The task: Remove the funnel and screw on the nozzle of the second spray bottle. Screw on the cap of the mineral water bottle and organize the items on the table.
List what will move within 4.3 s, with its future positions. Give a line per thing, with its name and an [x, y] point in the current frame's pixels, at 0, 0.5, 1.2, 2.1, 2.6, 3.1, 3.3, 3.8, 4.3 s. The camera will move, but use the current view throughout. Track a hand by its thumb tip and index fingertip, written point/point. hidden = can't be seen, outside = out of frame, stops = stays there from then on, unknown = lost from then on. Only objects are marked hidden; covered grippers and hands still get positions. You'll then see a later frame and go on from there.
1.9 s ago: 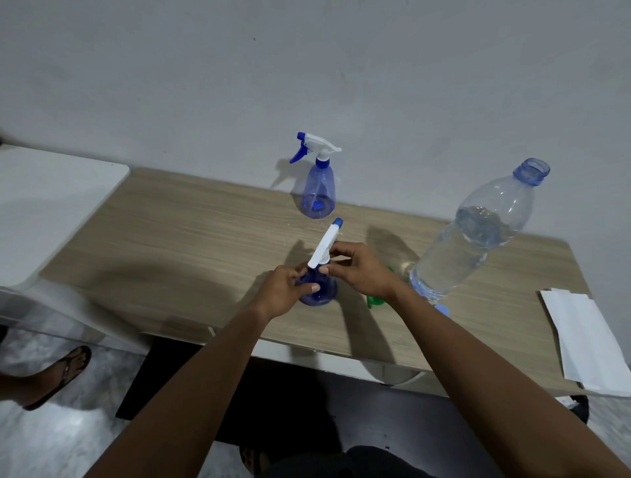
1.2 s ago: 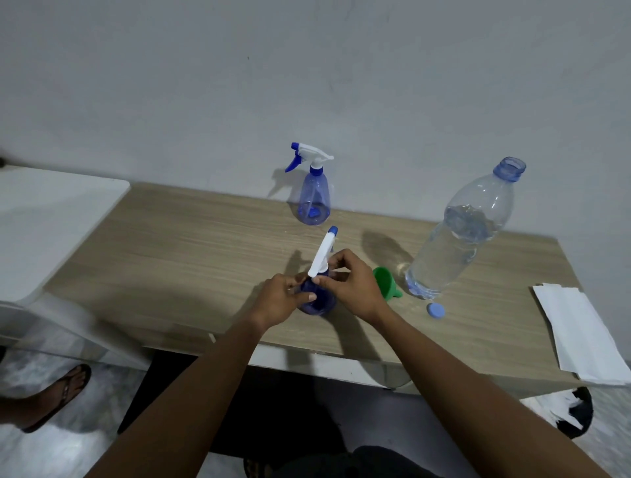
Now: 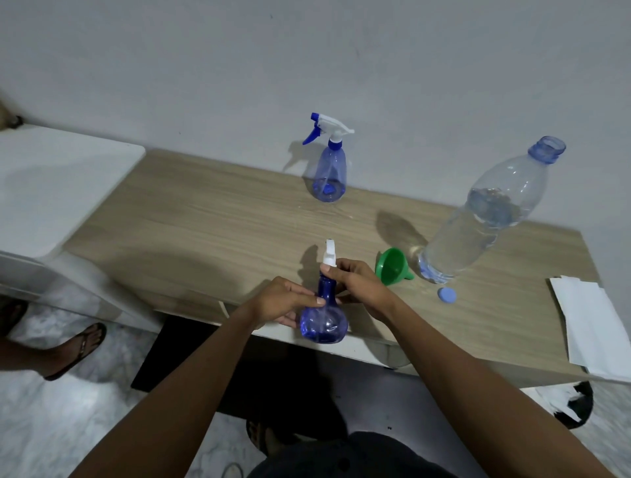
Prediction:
round blue spray bottle with white nozzle: [324, 307] [328, 302] [370, 199] [373, 182] [384, 184] stops
large clear plastic water bottle: [485, 216] [485, 216] [485, 216] [485, 216] [485, 216] [483, 217] [484, 217] [505, 228] [496, 227]
light blue bottle cap: [447, 295] [447, 295] hidden hidden hidden [458, 295] [479, 286] outside [585, 143]
left hand: [323, 302]/[322, 299] [326, 299]/[324, 294] [356, 222]/[358, 199] [363, 200]/[363, 184] [390, 240]/[386, 219] [506, 242]/[479, 204] [505, 243]/[483, 208] [563, 206]/[535, 150] [533, 208]/[513, 153]
right hand: [319, 266]/[321, 273] [321, 263]/[322, 263] [376, 194]/[380, 184] [374, 188]/[384, 172] [415, 259]/[416, 248] [441, 299]/[447, 293] [459, 288]/[461, 283] [598, 144]/[591, 124] [553, 149]/[539, 135]

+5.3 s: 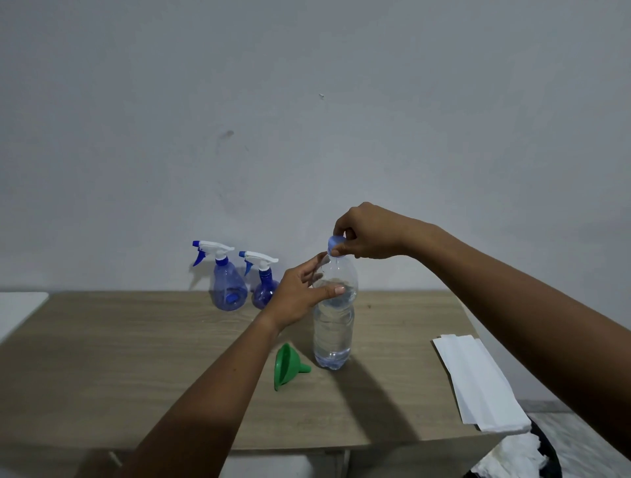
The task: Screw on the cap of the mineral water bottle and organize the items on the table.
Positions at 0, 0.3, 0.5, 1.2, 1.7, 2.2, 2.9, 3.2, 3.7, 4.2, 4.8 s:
large clear plastic water bottle: [334, 306] [333, 307] [334, 307] [333, 308] [333, 308] [334, 305] [335, 299] [335, 288] [339, 253] stops
light blue bottle cap: [336, 243] [335, 243] [339, 244] [334, 246] [335, 246] [336, 249] [338, 245] [338, 235] [341, 205] [339, 201] [339, 200]
green plastic funnel: [288, 366] [288, 366] [288, 366] [288, 366] [288, 366] [288, 366] [292, 364] [291, 320] [304, 296] stops
left hand: [342, 288]/[329, 250] [341, 289]/[328, 251] [343, 288]/[330, 251] [341, 289]/[328, 253] [341, 290]/[327, 253] [312, 346]/[297, 315] [282, 379]/[292, 348] [301, 332]/[287, 312] [312, 300]/[298, 296] [307, 303]/[298, 299] [312, 311]/[299, 295]
right hand: [330, 248]/[340, 246] [330, 248]/[342, 248] [342, 249]/[328, 244] [323, 246]/[355, 245] [325, 246]/[359, 248] [322, 319]/[344, 272] [317, 336]/[342, 300] [320, 319]/[342, 290] [324, 278]/[345, 257] [322, 275]/[344, 251] [325, 295]/[354, 271]

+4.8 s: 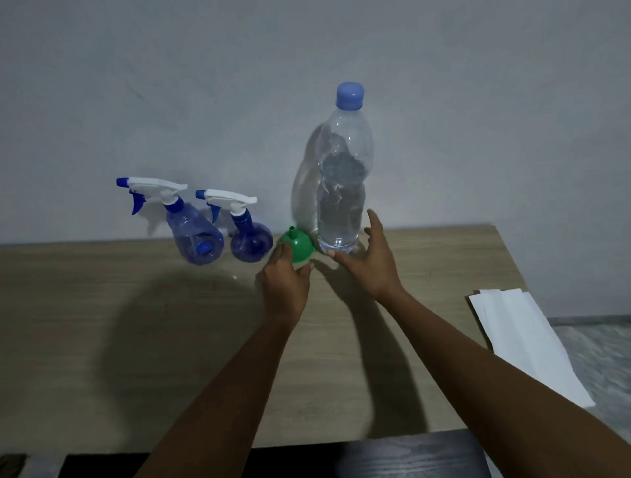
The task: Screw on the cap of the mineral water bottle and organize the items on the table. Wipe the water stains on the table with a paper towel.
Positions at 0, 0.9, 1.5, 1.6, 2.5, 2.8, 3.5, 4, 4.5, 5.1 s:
white paper towel sheet: [530, 341] [530, 341] [510, 328] [508, 327] [541, 340] [575, 313] [569, 259] [371, 290] [254, 300] [252, 309]
left hand: [311, 267]/[292, 245] [477, 402]/[472, 362] [498, 401]/[482, 343] [498, 402]/[481, 342] [552, 400]/[519, 340] [548, 411]/[518, 346] [537, 404]/[498, 341] [342, 386]/[324, 348] [209, 395]/[189, 340] [206, 397]/[189, 342]
right hand: [328, 249]/[368, 210] [518, 382]/[525, 364] [527, 367]/[530, 358] [532, 365]/[530, 365] [609, 350]/[604, 353] outside outside [400, 314]/[383, 300] [258, 323]/[244, 317] [216, 365]/[227, 332]

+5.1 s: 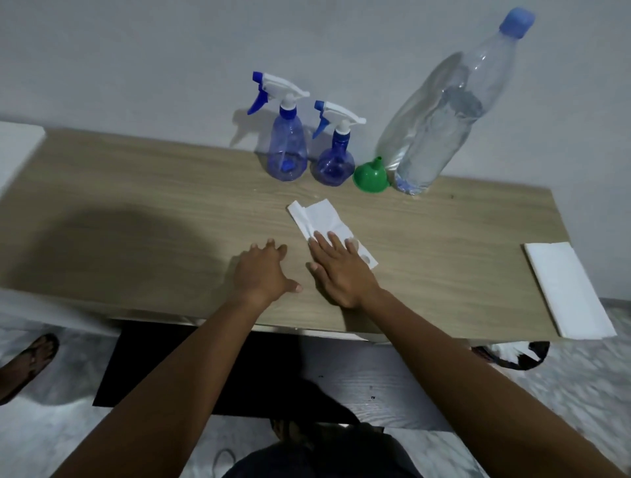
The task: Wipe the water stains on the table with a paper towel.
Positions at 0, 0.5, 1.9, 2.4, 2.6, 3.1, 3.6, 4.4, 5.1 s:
white paper towel sheet: [328, 228] [381, 219] [260, 198] [256, 213] [261, 211] [263, 198] [302, 237] [356, 296] [318, 273]
left hand: [305, 287]/[283, 244] [304, 288]/[283, 243] [259, 270]/[228, 227] [259, 270]/[228, 228] [259, 270]/[228, 228] [258, 267]/[228, 226] [285, 311]/[254, 265] [319, 327]/[289, 273] [282, 316]/[245, 277]
right hand: [314, 263]/[313, 241] [354, 244]/[369, 226] [250, 231]/[241, 213] [269, 221]/[254, 208] [271, 197]/[264, 191] [248, 218]/[254, 195] [289, 259]/[293, 235] [350, 322]/[340, 291] [312, 298]/[305, 271]

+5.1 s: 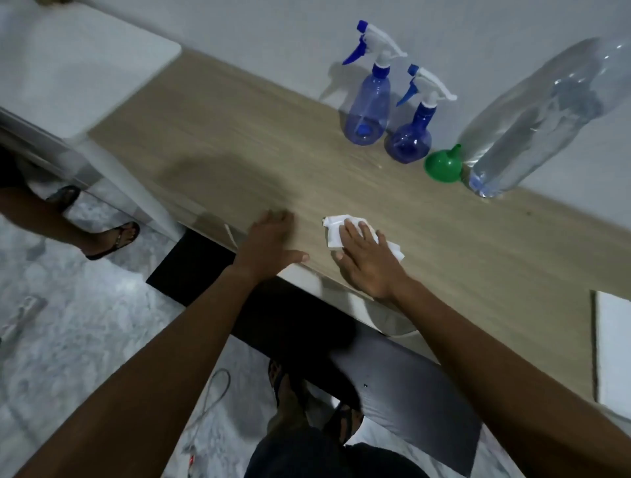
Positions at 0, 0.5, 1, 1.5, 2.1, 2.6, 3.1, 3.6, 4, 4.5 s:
white paper towel sheet: [354, 233] [302, 188] [337, 150] [401, 182] [416, 241] [419, 259] [434, 186] [405, 233] [409, 278] [487, 195]
left hand: [307, 255]/[289, 211] [273, 237]/[253, 198] [308, 223]/[299, 179] [346, 246]/[352, 202] [367, 261]/[364, 223] [385, 287]/[387, 230] [383, 286]/[387, 230] [384, 287]/[386, 233] [382, 287]/[386, 231] [369, 261]/[371, 221]
right hand: [339, 250]/[343, 227] [296, 201]/[291, 184] [327, 162]/[332, 148] [391, 188]/[398, 178] [423, 262]/[415, 260] [428, 280]/[428, 256] [437, 202]/[439, 194] [417, 262]/[412, 240] [431, 301]/[417, 289] [502, 216]/[491, 213]

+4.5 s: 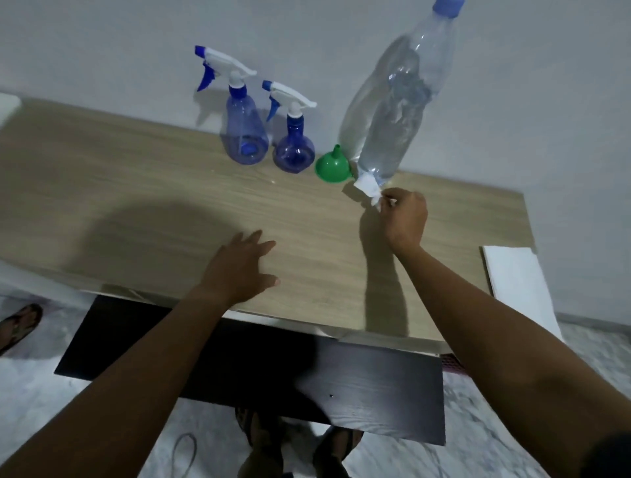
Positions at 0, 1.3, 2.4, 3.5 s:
white paper towel sheet: [371, 187] [252, 263] [281, 255] [628, 311]
left hand: [278, 281]/[272, 239] [213, 294]/[221, 227] [237, 282]/[233, 240] [573, 319]/[531, 255]
right hand: [388, 203]/[379, 202] [260, 283]/[253, 263] [292, 270]/[288, 266] outside

